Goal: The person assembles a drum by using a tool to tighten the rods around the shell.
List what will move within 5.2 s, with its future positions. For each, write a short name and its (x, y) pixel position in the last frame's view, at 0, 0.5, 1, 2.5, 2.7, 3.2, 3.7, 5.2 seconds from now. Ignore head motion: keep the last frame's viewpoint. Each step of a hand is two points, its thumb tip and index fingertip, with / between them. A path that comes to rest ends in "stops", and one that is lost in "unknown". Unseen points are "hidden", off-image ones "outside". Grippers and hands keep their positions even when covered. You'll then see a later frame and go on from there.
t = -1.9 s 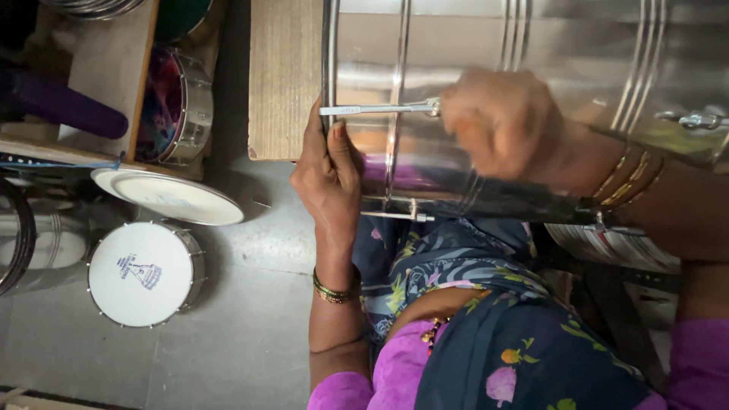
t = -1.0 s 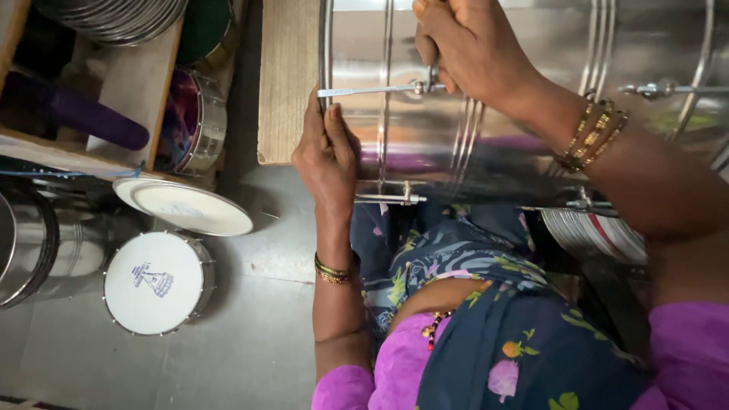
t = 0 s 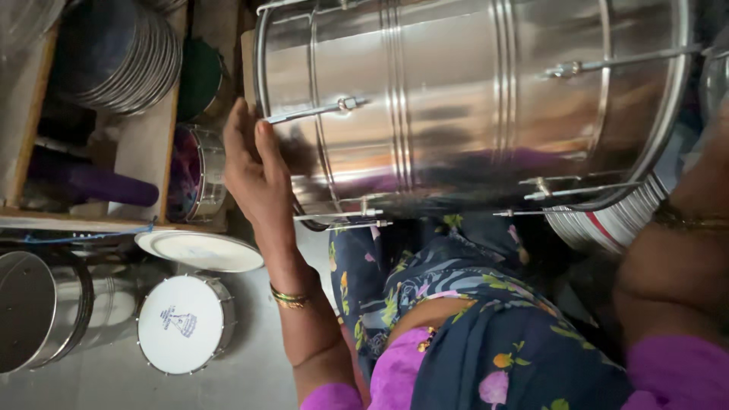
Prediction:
stainless steel barrel drum: (461, 97) (451, 94) (450, 94) (453, 107) (442, 100) (439, 104) (442, 95) (423, 101)
small metal wrench: (554, 43) (662, 25) (713, 48) (708, 100) (706, 110) (670, 125) (675, 135) (569, 166)
left hand: (261, 124)/(239, 102) (256, 59)/(230, 42) (246, 23)/(240, 33) (262, 168)/(253, 152) (256, 198)/(248, 186) (267, 198)/(255, 185) (250, 155)/(240, 141) (509, 95)/(514, 76)
right hand: outside outside outside/(726, 11) (673, 85)/(658, 70) (667, 97)/(658, 87) (645, 105)/(646, 87) (649, 111)/(654, 95) (557, 162)/(540, 144)

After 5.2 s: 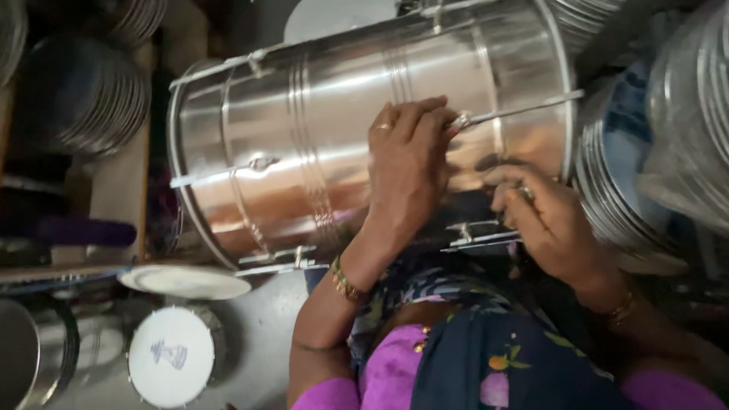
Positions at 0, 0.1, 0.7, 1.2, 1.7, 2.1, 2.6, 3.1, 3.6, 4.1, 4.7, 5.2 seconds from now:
stainless steel barrel drum: (370, 137) (365, 131) (364, 141) (363, 139) (359, 134) (364, 130) (364, 128) (363, 128) (360, 128) stops
small metal wrench: (518, 189) (518, 177) (504, 189) (489, 172) (353, 119) (296, 107) (294, 102) (286, 124) (290, 111) (286, 94) (294, 97) (294, 115)
left hand: (452, 127)/(453, 109) (452, 130)/(451, 105) (243, 164)/(233, 146) (243, 161)/(239, 151) (199, 170)/(161, 151) (206, 171)/(183, 160) (209, 168)/(184, 155) (206, 167)/(182, 153) stops
right hand: (507, 186)/(490, 170) (507, 186)/(491, 169) (497, 192)/(480, 176) (474, 175)/(455, 149) (348, 109)/(338, 97) (299, 59)/(309, 94) (280, 61)/(299, 93) (285, 146)/(285, 152) (274, 130)/(278, 127) (279, 46)/(294, 79) (288, 55)/(293, 84) (283, 114)/(292, 124)

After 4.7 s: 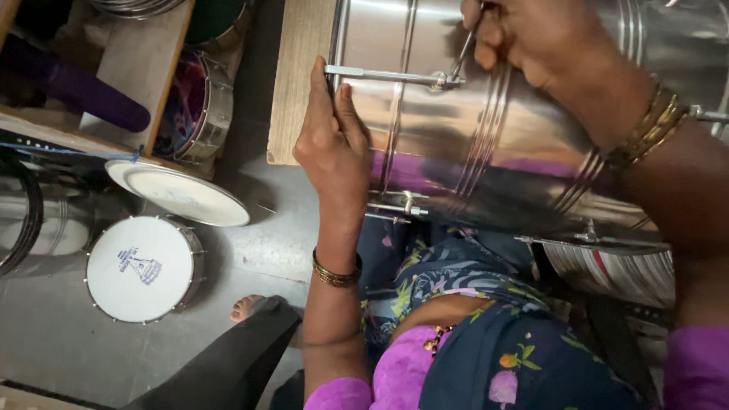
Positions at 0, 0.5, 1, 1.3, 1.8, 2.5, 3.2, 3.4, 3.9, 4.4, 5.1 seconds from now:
small metal wrench: (470, 34) (483, 56) (465, 93) (478, 23) (474, 56) (479, 47) (480, 45) (507, 88) (475, 44) (477, 59) (475, 61)
left hand: (342, 87)/(316, 57) (341, 84)/(317, 55) (343, 86)/(317, 57) (341, 89)/(316, 62) (342, 89)/(316, 61) (344, 92)/(320, 67) (345, 91)/(333, 75) stops
right hand: outside/(480, 19) (473, 51)/(469, 66) (462, 92)/(458, 94) outside/(492, 22) (472, 36)/(482, 43) outside/(489, 21) outside/(485, 24) (480, 80)/(472, 83) (490, 1)/(480, 30) (473, 39)/(474, 47) (484, 14)/(479, 40)

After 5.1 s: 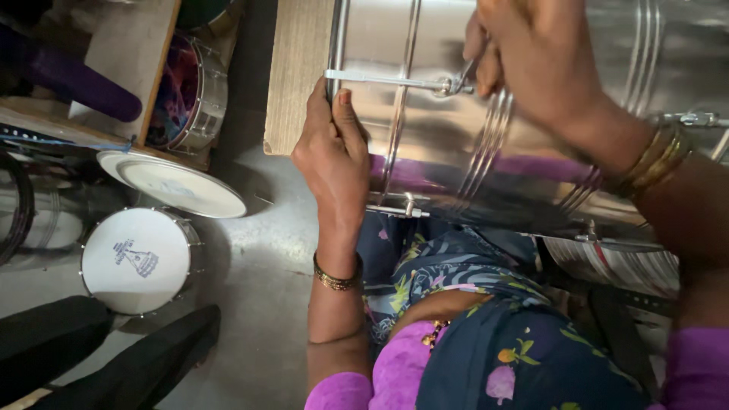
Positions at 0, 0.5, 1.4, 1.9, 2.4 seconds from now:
small metal wrench: (474, 59) (474, 105) (470, 50) (470, 66) hidden
right hand: (483, 11)/(478, 37) (465, 106)/(455, 112) outside/(476, 27) (466, 55)/(466, 52) (463, 86)/(465, 87)

